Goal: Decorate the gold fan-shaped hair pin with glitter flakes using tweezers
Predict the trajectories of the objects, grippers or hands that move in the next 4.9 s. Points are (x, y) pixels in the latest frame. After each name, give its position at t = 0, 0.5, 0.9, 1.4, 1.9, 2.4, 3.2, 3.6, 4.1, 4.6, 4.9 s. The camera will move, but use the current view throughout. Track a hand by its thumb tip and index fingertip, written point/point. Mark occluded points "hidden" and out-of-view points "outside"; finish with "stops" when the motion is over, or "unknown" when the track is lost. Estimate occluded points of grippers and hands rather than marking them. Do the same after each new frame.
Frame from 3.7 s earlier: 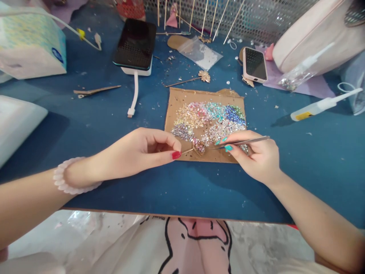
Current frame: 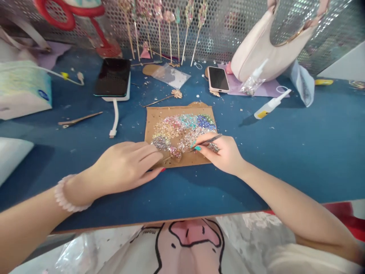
gold fan-shaped hair pin: hidden (168, 162) (164, 168) (169, 159) (155, 141) (152, 143) (160, 150) (155, 147) (141, 146) (140, 140) (145, 144)
metal tweezers: (206, 142) (207, 141) (207, 139) (209, 136) (215, 122) (214, 124) (215, 126) (214, 128) (211, 133) (207, 135) (207, 136)
right hand: (198, 146)/(196, 147) (198, 146)/(196, 144) (199, 145)/(196, 143) (202, 139)/(199, 138) (209, 125)/(208, 125) (206, 126)/(205, 126) (206, 130)/(205, 130) (205, 132)/(205, 133) (203, 137)/(201, 137) (201, 141)/(199, 141) (200, 141)/(199, 142)

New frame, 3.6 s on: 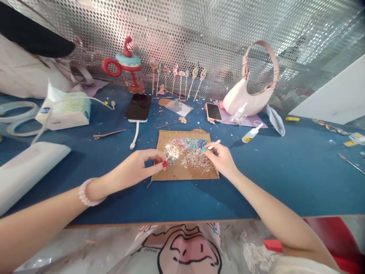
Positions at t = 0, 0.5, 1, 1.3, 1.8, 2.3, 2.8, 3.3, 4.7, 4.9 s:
gold fan-shaped hair pin: (168, 157) (163, 154) (163, 150) (165, 152) (168, 154) (170, 154) (171, 156) (175, 161) stops
metal tweezers: (210, 147) (208, 150) (206, 152) (205, 152) (206, 152) (206, 153) (206, 153) (205, 154) stops
left hand: (166, 164)/(165, 167) (169, 161)/(164, 165) (165, 156)/(165, 158) (163, 158)/(168, 167) (166, 162)/(171, 160) (167, 163)/(172, 164) (168, 164)/(175, 165) (167, 171)/(177, 167) (167, 169)/(175, 167) (168, 167)/(175, 166)
right hand: (204, 149)/(204, 150) (202, 153)/(201, 153) (201, 155)/(199, 156) (201, 155)/(199, 157) (200, 156)/(199, 156) (201, 157)/(199, 156) (200, 157)/(199, 157) (199, 158)/(198, 158) stops

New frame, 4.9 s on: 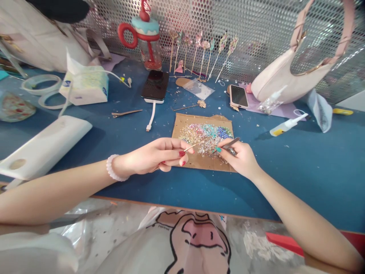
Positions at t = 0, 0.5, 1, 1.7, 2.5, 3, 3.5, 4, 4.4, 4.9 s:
gold fan-shaped hair pin: (192, 146) (188, 144) (186, 143) (186, 144) (183, 142) (168, 128) (178, 138) (180, 142) (184, 149) (185, 152)
left hand: (186, 154)/(194, 154) (178, 158)/(191, 152) (186, 155)/(196, 148) (187, 159)/(196, 153) (186, 147)/(188, 158) (172, 137)/(170, 151) (183, 145)/(172, 162) (184, 154)/(201, 147) (190, 159)/(199, 155) (190, 158)/(194, 156)

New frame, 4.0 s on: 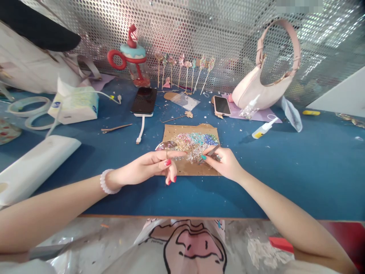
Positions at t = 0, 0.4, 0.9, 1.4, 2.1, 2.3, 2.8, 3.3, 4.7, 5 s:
gold fan-shaped hair pin: (167, 152) (171, 158) (172, 160) (163, 144) (164, 151) (165, 157) (180, 181) (178, 184) stops
metal tweezers: (210, 153) (210, 153) (212, 152) (223, 138) (223, 157) (222, 160) (221, 173) (218, 173) (216, 176) (216, 175)
cardboard sheet with glitter flakes: (190, 150) (190, 150) (190, 150) (192, 149) (194, 163) (195, 166) stops
left hand: (171, 163)/(187, 155) (176, 167)/(186, 162) (176, 166)/(181, 164) (167, 150)/(166, 153) (167, 158)/(166, 162) (165, 163)/(167, 166) (181, 188)/(178, 192) (177, 190)/(180, 194) (176, 191)/(173, 198) (176, 190)/(173, 197)
right hand: (204, 157)/(203, 158) (204, 157)/(204, 158) (205, 156)/(204, 156) (215, 140)/(214, 140) (217, 164)/(216, 163) (218, 167)/(215, 167) (213, 179)/(211, 180) (210, 180)/(207, 181) (207, 180)/(206, 182) (206, 180)/(205, 181)

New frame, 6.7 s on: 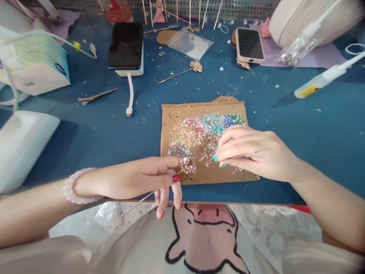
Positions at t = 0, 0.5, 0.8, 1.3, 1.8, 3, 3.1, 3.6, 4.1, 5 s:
gold fan-shaped hair pin: (181, 171) (181, 171) (181, 172) (181, 172) (182, 172) (182, 171) (182, 171) (196, 166) (206, 170) (207, 178)
metal tweezers: (240, 156) (240, 160) (239, 161) (237, 168) (282, 184) (277, 182) (279, 182) (272, 181) stops
left hand: (182, 178)/(177, 184) (182, 178)/(179, 185) (182, 177)/(181, 184) (182, 178)/(181, 185) (183, 175)/(175, 184) (185, 175)/(180, 189) (186, 174)/(184, 191) (203, 171)/(213, 181) (214, 174)/(217, 182) (214, 188)/(211, 193)
right hand: (222, 163)/(219, 164) (221, 167)/(219, 168) (221, 168)/(218, 169) (220, 174)/(216, 173) (261, 180)/(261, 183) (256, 177)/(256, 181) (256, 177)/(257, 181) (256, 176)/(254, 182) stops

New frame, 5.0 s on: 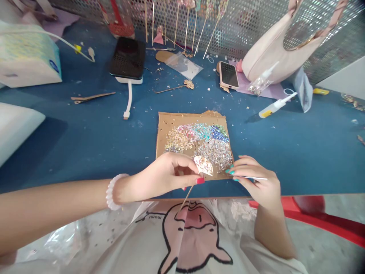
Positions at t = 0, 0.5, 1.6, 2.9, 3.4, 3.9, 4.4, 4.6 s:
left hand: (204, 181)/(201, 185) (205, 175)/(199, 176) (203, 176)/(192, 181) (203, 178)/(193, 181) stops

